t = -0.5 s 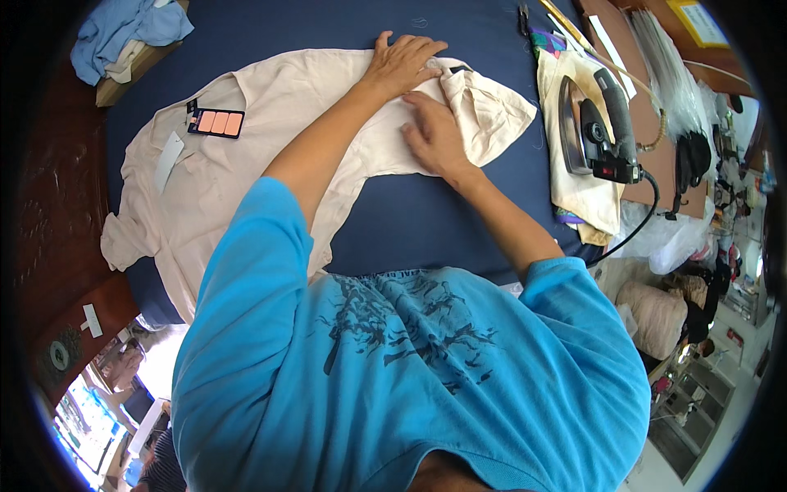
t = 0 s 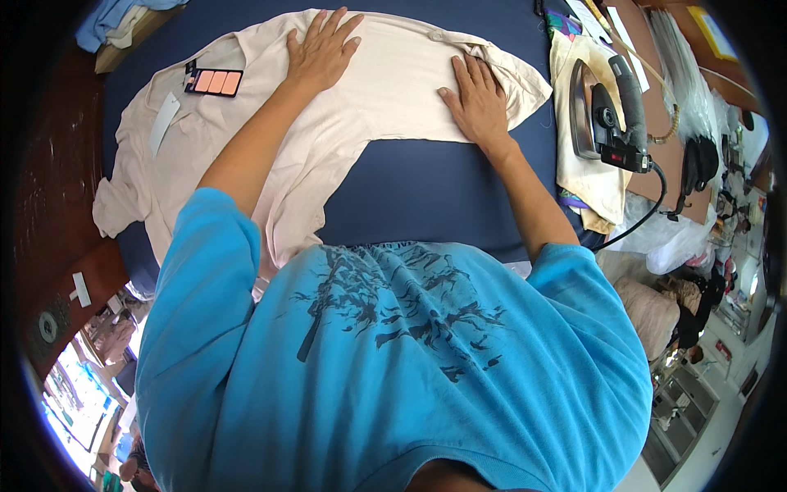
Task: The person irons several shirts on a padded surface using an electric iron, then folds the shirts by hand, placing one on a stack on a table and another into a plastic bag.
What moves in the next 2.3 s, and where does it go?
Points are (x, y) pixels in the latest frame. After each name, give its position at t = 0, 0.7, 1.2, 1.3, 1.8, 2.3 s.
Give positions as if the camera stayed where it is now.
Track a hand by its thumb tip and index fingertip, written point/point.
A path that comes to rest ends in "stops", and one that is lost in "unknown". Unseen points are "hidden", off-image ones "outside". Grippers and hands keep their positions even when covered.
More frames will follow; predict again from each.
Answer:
cream shirt with tags: (264, 111) (257, 132) (249, 158) (253, 155) (266, 139) (261, 136)
electric steam iron: (606, 114) (606, 114) (592, 105) (552, 93) (362, 56) (357, 34)
left hand: (353, 41)/(358, 15) (383, 140)/(380, 121) (293, 74)/(282, 58) (260, 55)/(243, 45) (251, 30)/(255, 19) (247, 33)/(253, 16)
right hand: (443, 94)/(457, 62) (551, 86)/(555, 77) (594, 87)/(611, 66) (554, 70)/(575, 41) (330, 14)/outside outside

